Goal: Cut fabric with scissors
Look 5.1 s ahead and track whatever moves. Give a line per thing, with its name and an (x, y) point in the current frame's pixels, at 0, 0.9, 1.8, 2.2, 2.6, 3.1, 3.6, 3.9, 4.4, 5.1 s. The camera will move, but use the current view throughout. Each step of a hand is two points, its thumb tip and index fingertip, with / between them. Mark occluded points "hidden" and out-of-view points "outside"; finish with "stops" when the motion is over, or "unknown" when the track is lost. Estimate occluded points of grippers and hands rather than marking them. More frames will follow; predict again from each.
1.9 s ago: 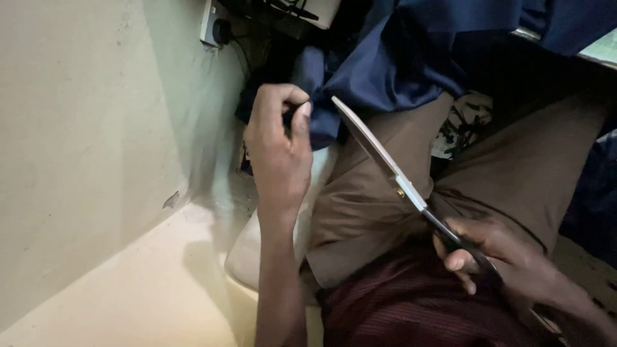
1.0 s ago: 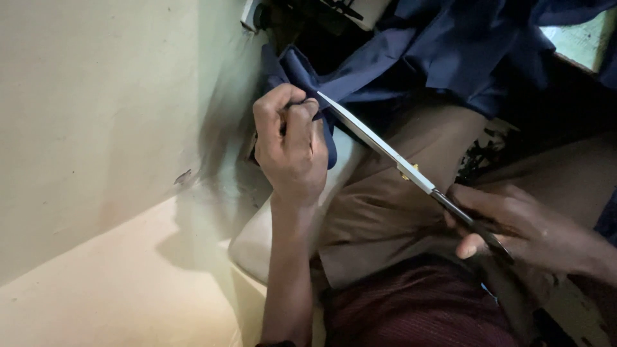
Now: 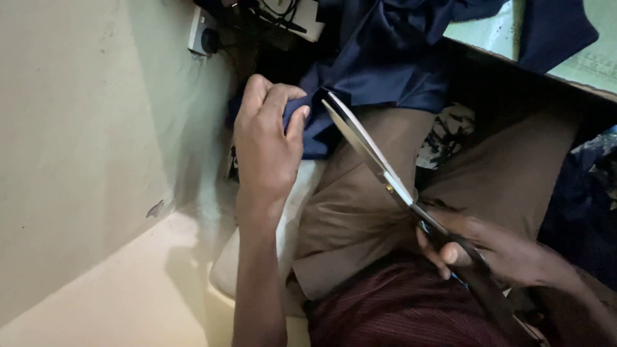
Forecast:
large black-handled scissors: (400, 189) (384, 191) (390, 176) (360, 172) (357, 169) (354, 168) (383, 170) (375, 185) (362, 187) (374, 191)
navy blue fabric: (376, 67) (364, 64) (363, 62) (335, 66) (324, 74) (304, 79) (343, 72) (347, 75) (327, 78) (314, 72)
left hand: (301, 111)/(301, 97) (295, 116)/(299, 120) (288, 104)/(288, 95) (256, 110)/(259, 107) (241, 113)/(240, 117) (216, 124)/(225, 158) (255, 129)/(242, 111) (275, 116)/(274, 110) (260, 116)/(260, 136) (240, 117)/(243, 118)
right hand: (446, 252)/(434, 262) (428, 264)/(420, 261) (422, 236)/(418, 242) (399, 231)/(402, 225) (398, 226)/(401, 222) (397, 230)/(402, 216) (421, 233)/(434, 229) (410, 242)/(412, 248) (404, 249)/(400, 250) (411, 252)/(425, 256)

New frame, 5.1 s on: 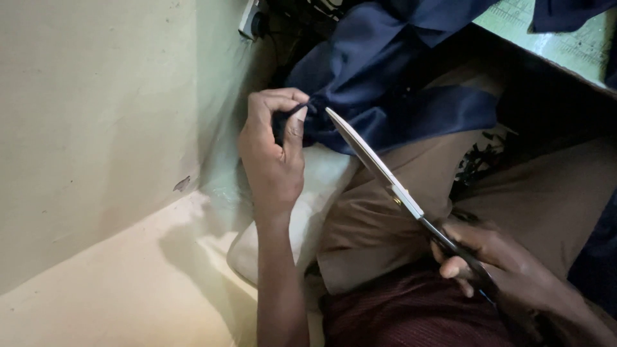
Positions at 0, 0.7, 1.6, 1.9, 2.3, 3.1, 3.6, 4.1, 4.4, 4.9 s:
large black-handled scissors: (406, 200) (385, 177) (390, 175) (424, 179) (417, 189) (411, 191) (427, 191) (420, 157) (423, 154) (432, 150)
navy blue fabric: (376, 72) (355, 57) (323, 57) (349, 51) (381, 46) (373, 40) (376, 30) (379, 19) (367, 16) (369, 17)
left hand: (295, 107)/(294, 108) (293, 110)/(297, 107) (266, 121)/(265, 122) (293, 114)/(304, 97) (342, 103)/(343, 97) (334, 99)/(335, 113) (340, 95)/(347, 82) (327, 75)/(334, 73) (313, 79)/(327, 98) (313, 79)/(330, 91)
right hand: (439, 266)/(450, 273) (419, 241)/(422, 237) (428, 235)/(449, 236) (455, 248)/(461, 244) (460, 256)/(439, 266) (447, 267)/(436, 261) (460, 264)/(452, 269) (450, 222)/(443, 220) (455, 219)/(465, 212) (467, 224)/(471, 209)

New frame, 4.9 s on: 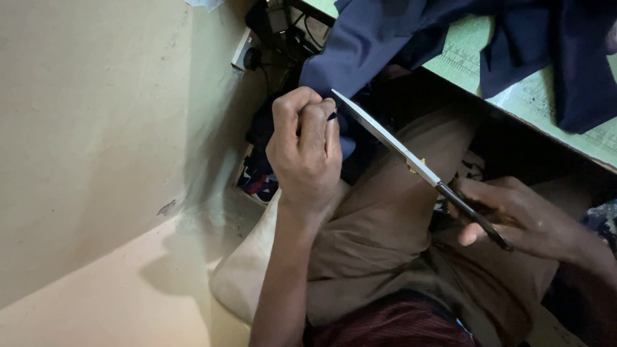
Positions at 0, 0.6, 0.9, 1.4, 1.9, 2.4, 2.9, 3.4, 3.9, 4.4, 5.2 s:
large black-handled scissors: (421, 169) (430, 174) (464, 190) (573, 112) (455, 200) (374, 253) (386, 251) (409, 244) (397, 231) (389, 228) (482, 203)
navy blue fabric: (366, 48) (368, 48) (398, 42) (463, 103) (388, 163) (365, 135) (362, 130) (369, 124) (387, 112) (377, 119) (341, 134)
left hand: (314, 99)/(329, 111) (325, 94)/(321, 105) (377, 98)/(367, 99) (342, 238)/(342, 224) (332, 211)/(324, 207) (299, 172)/(296, 173) (298, 172)/(297, 189) (298, 168)/(293, 167) (313, 157)/(312, 151) (280, 167)/(290, 177) (264, 141)/(258, 151)
right hand: (455, 239)/(458, 225) (463, 236)/(471, 228) (483, 259)/(468, 257) (565, 201)/(483, 189) (468, 287)/(459, 284) (424, 326)/(406, 330) (414, 331)/(420, 327) (445, 317)/(445, 323) (432, 301)/(425, 304) (432, 305)/(427, 286) (506, 289)/(500, 290)

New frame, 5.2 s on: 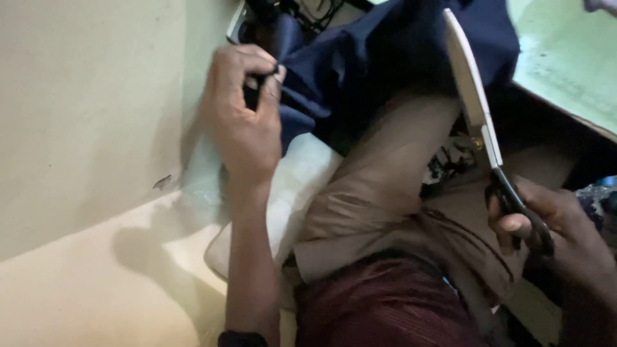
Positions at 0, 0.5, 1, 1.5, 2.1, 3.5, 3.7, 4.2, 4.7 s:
large black-handled scissors: (485, 145) (506, 170) (475, 166) (402, 164) (408, 177) (556, 169) (439, 180) (365, 195) (378, 189)
navy blue fabric: (352, 58) (348, 30) (361, 25) (383, 44) (411, 47) (461, 84) (392, 108) (346, 86) (352, 78)
left hand: (275, 69)/(270, 73) (261, 17)/(245, 19) (275, 59)/(281, 51) (325, 90)/(322, 97) (342, 82)/(341, 92) (391, 239)/(367, 226) (289, 144)/(283, 144) (249, 127)/(254, 128) (259, 124)/(259, 125)
right hand: (507, 220)/(500, 230) (514, 247)/(498, 263) (474, 236)/(467, 245) (439, 224)/(415, 235) (451, 240)/(426, 250) (584, 264)/(523, 265) (466, 261)/(452, 261) (402, 261)/(395, 247) (427, 234)/(431, 244)

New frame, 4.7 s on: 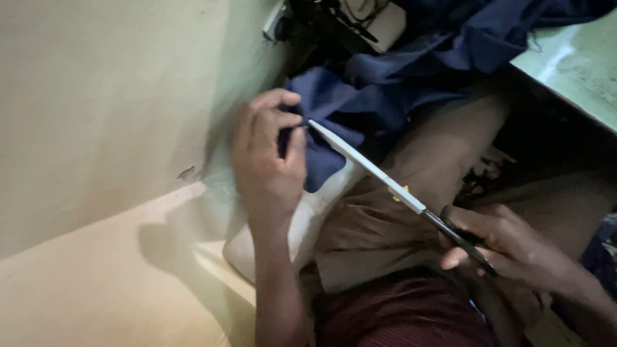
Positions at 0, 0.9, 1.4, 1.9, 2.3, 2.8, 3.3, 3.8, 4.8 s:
large black-handled scissors: (405, 198) (500, 176) (450, 199) (418, 200) (466, 212) (417, 206) (417, 213) (424, 214) (434, 178)
navy blue fabric: (395, 82) (437, 48) (408, 70) (406, 65) (403, 79) (400, 71) (396, 72) (392, 71) (399, 51)
left hand: (292, 122)/(294, 124) (400, 81)/(402, 58) (344, 103)/(347, 99) (355, 109)/(359, 107) (355, 123)/(357, 114) (345, 113)/(346, 114) (348, 121)/(359, 120) (343, 108)/(342, 111) (331, 96)/(338, 115)
right hand: (456, 249)/(455, 259) (530, 242)/(495, 263) (496, 270)/(468, 282) (471, 267)/(434, 277) (526, 281)/(472, 287) (474, 274)/(435, 283) (456, 287)/(439, 288) (453, 286)/(458, 292) (469, 246)/(445, 214)

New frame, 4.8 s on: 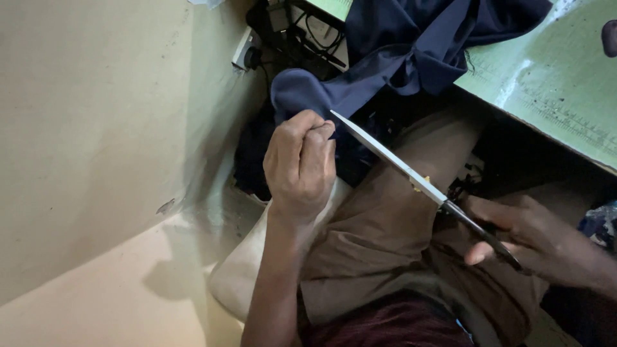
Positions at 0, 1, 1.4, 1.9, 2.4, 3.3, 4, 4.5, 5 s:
large black-handled scissors: (426, 187) (562, 218) (418, 225) (396, 225) (405, 218) (403, 197) (436, 207) (553, 209) (494, 189)
navy blue fabric: (381, 72) (489, 73) (403, 101) (387, 93) (383, 90) (371, 89) (389, 83) (484, 103) (365, 147)
left hand: (317, 119)/(327, 137) (394, 240)/(396, 229) (324, 143)/(320, 136) (324, 137)/(321, 151) (320, 137)/(324, 140) (317, 131)/(318, 139) (339, 132)/(333, 117) (426, 208)/(407, 224) (300, 174)/(303, 174)
right hand: (467, 254)/(440, 222) (584, 304)/(539, 306) (458, 303)/(456, 309) (446, 303)/(427, 299) (435, 287)/(447, 287) (439, 263)/(433, 253) (479, 267)/(490, 266) (571, 291)/(524, 282) (511, 268)/(486, 271)

